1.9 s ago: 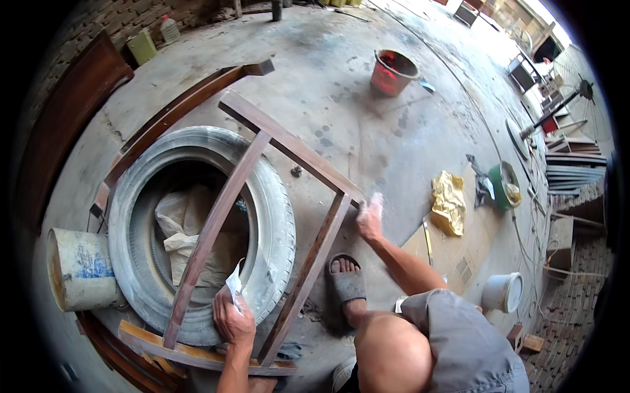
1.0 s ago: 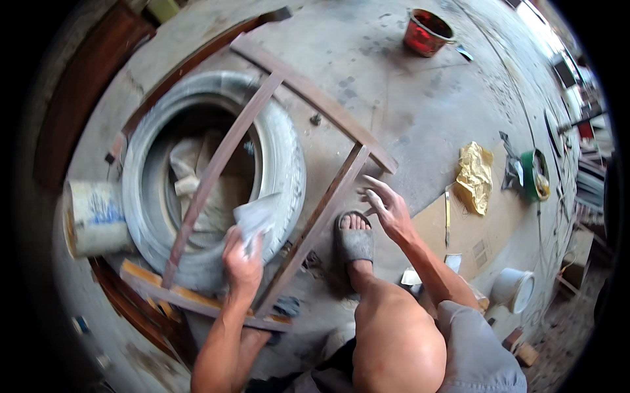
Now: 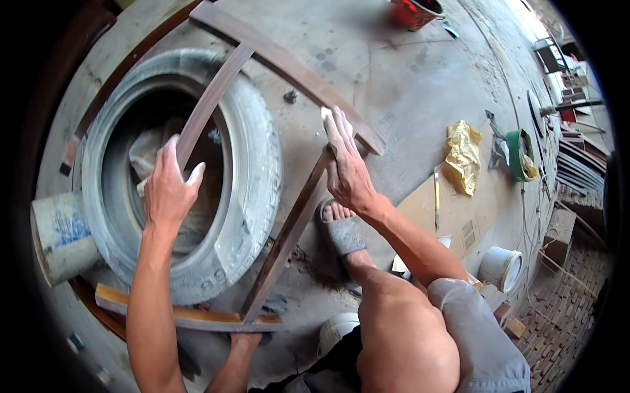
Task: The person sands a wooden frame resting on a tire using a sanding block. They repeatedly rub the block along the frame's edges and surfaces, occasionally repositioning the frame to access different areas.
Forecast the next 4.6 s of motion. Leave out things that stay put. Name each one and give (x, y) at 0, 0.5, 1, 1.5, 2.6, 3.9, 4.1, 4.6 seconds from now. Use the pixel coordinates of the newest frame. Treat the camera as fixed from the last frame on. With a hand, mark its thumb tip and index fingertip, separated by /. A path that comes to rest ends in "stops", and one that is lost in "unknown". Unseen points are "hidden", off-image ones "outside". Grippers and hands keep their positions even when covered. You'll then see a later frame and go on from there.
dusty brown wooden frame: (189, 138) (192, 133) (193, 133) (192, 141) (195, 139) (202, 140) stops
pale grey sandpaper sheet: (328, 118) (364, 133) (367, 136) (335, 97) (349, 108) (318, 79) (212, 14) (223, 17)
left hand: (199, 167)/(177, 139) (192, 156)/(181, 144) (192, 157)/(181, 145) (194, 157)/(182, 142) (195, 157)/(184, 142) (200, 159)/(188, 145) stops
right hand: (332, 153)/(330, 115) (349, 149)/(363, 128) (356, 160)/(364, 130) (330, 127)/(331, 93) (335, 129)/(336, 98) (303, 90)/(297, 61) (213, 28)/(207, 13) (223, 41)/(213, 18)

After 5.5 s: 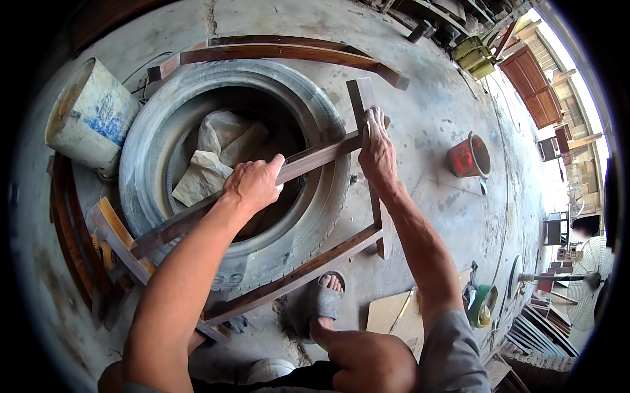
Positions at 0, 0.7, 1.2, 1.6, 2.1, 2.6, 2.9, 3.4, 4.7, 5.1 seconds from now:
dusty brown wooden frame: (287, 171) (292, 171) (290, 171) (290, 171) (280, 166) (290, 161) (281, 157) (286, 158) (283, 159) (279, 160)
pale grey sandpaper sheet: (374, 119) (376, 127) (374, 112) (378, 173) (378, 248) (384, 240) (377, 238) (380, 238) (378, 234) (378, 214)
left hand: (277, 184)/(274, 167) (282, 186)/(277, 169) (279, 186)/(277, 168) (278, 183)/(276, 166) (273, 177)/(271, 163) (278, 176)/(278, 161) (269, 172)/(269, 155) stops
right hand: (369, 135)/(371, 114) (370, 140)/(372, 117) (369, 133)/(366, 109) (368, 199)/(376, 172) (364, 263)/(375, 243) (377, 240)/(387, 235) (371, 232)/(375, 233) (370, 235)/(379, 231) (362, 249)/(379, 229) (364, 234)/(377, 213)

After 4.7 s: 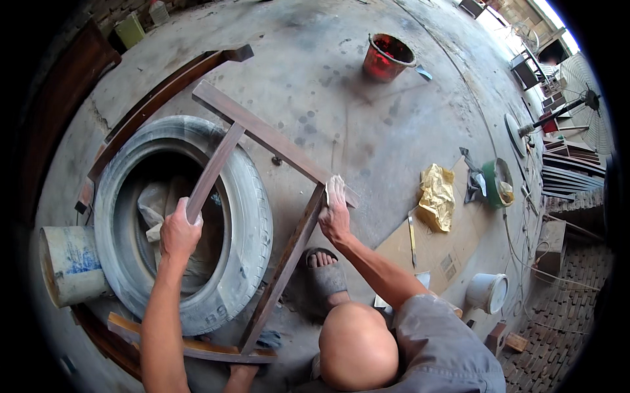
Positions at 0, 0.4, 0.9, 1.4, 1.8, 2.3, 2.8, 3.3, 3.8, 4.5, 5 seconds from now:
dusty brown wooden frame: (199, 194) (196, 197) (200, 198) (201, 199) (199, 197) (197, 198) (196, 199) (201, 196) (143, 333) (142, 380) (142, 375)
pale grey sandpaper sheet: (335, 188) (319, 172) (298, 152) (270, 131) (321, 209) (320, 201) (302, 243) (300, 283) (293, 287) (284, 314) (277, 340)
left hand: (199, 214)/(189, 200) (195, 216)/(186, 203) (199, 215)/(191, 205) (201, 218)/(191, 207) (200, 212)/(190, 198) (197, 211)/(188, 199) (197, 213)/(188, 201) (201, 210)/(192, 198) (176, 382)/(144, 358) outside/(152, 389) outside/(149, 377)
right hand: (330, 211)/(332, 183) (320, 198)/(317, 172) (297, 176)/(291, 144) (277, 155)/(263, 126) (328, 230)/(317, 206) (324, 222)/(317, 199) (311, 261)/(298, 238) (313, 281)/(289, 286) (306, 280)/(281, 291) (294, 313)/(270, 319) (282, 337)/(259, 341)

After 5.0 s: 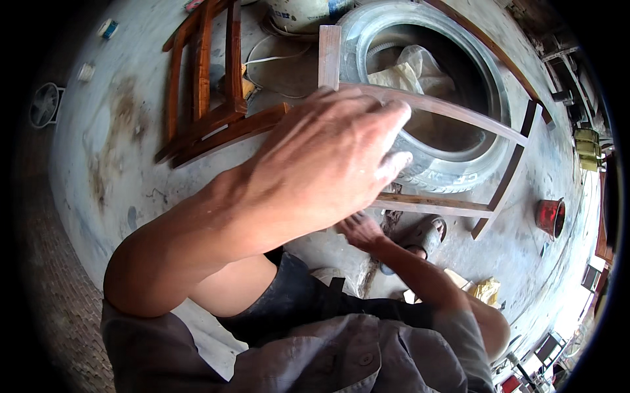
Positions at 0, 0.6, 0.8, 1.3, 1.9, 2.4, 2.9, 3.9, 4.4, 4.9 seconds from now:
pale grey sandpaper sheet: (345, 225) (353, 222) (342, 222) (349, 219) (371, 209) (326, 238) (329, 231) (331, 233) (334, 212) (319, 58)
left hand: (399, 155)/(395, 107) (370, 151)/(362, 106) (364, 157)/(361, 118) (369, 149)/(359, 108) (380, 153)/(370, 120) (350, 128)/(347, 121) (342, 124)/(338, 119) (347, 121)/(332, 99) (322, 127)/(315, 114) (315, 118)/(298, 90)
right hand: (348, 229)/(336, 208) (355, 233)/(346, 211) (345, 231)/(335, 211) (351, 233)/(342, 211) (370, 227)/(365, 204) (330, 234)/(317, 222) (338, 226)/(324, 214) (341, 236)/(322, 225) (343, 210)/(327, 197) (334, 85)/(317, 61)

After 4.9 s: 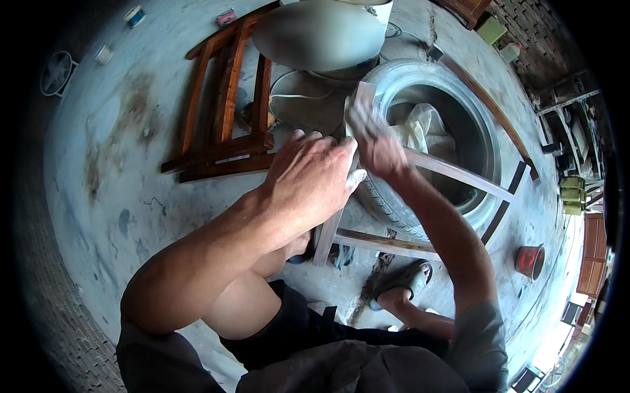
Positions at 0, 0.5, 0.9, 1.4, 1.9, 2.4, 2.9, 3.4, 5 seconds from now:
dusty brown wooden frame: (433, 165) (427, 164) (422, 158) (443, 157) (443, 157) (443, 157) (443, 157) (443, 157) (450, 167)
pale grey sandpaper sheet: (353, 112) (355, 101) (357, 204) (353, 290) stops
red sanding pad: hidden hidden hidden hidden (390, 379) (390, 379) (441, 369) (532, 329) (489, 266)
left hand: (355, 174)/(343, 145) (357, 180)/(345, 155) (347, 177)/(338, 145) (361, 184)/(363, 155) (304, 177)/(300, 163) (317, 175)/(315, 158) (380, 232)/(378, 214) (491, 252)/(482, 257) (438, 170)/(440, 160)
right hand: (359, 138)/(349, 113) (354, 124)/(353, 95) (338, 181)/(335, 151) (369, 283)/(375, 269) (473, 321)/(469, 321) (385, 348)/(386, 349) (391, 349)/(392, 347) (491, 285)/(498, 275) (454, 253)/(470, 250)

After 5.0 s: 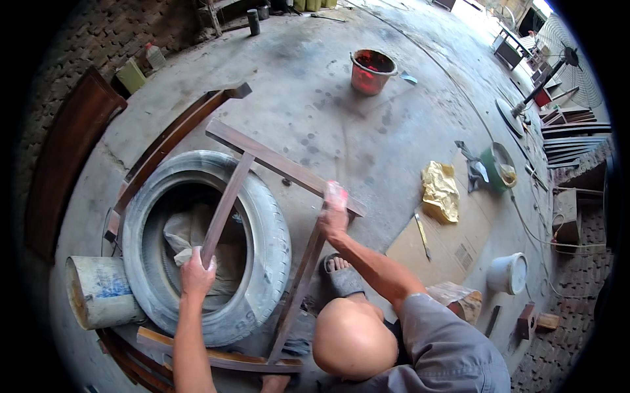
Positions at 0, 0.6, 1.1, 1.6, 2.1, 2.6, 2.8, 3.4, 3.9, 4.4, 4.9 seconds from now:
dusty brown wooden frame: (216, 230) (215, 229) (216, 229) (212, 235) (217, 230) (222, 231) (221, 237) (225, 240) (227, 239) (224, 239) (220, 243)
red sanding pad: (336, 193) (344, 200) (358, 205) (346, 208) (341, 201) (280, 165) (301, 185) (202, 144) (195, 126) (205, 130) (244, 160)
right hand: (327, 209)/(328, 185) (341, 212)/(346, 194) (349, 215)/(356, 197) (343, 222)/(342, 200) (338, 216)/(334, 190) (298, 186)/(288, 161) (310, 193)/(298, 169) (245, 153)/(226, 132) (234, 138)/(223, 117) (240, 147)/(226, 123) (278, 172)/(264, 150)

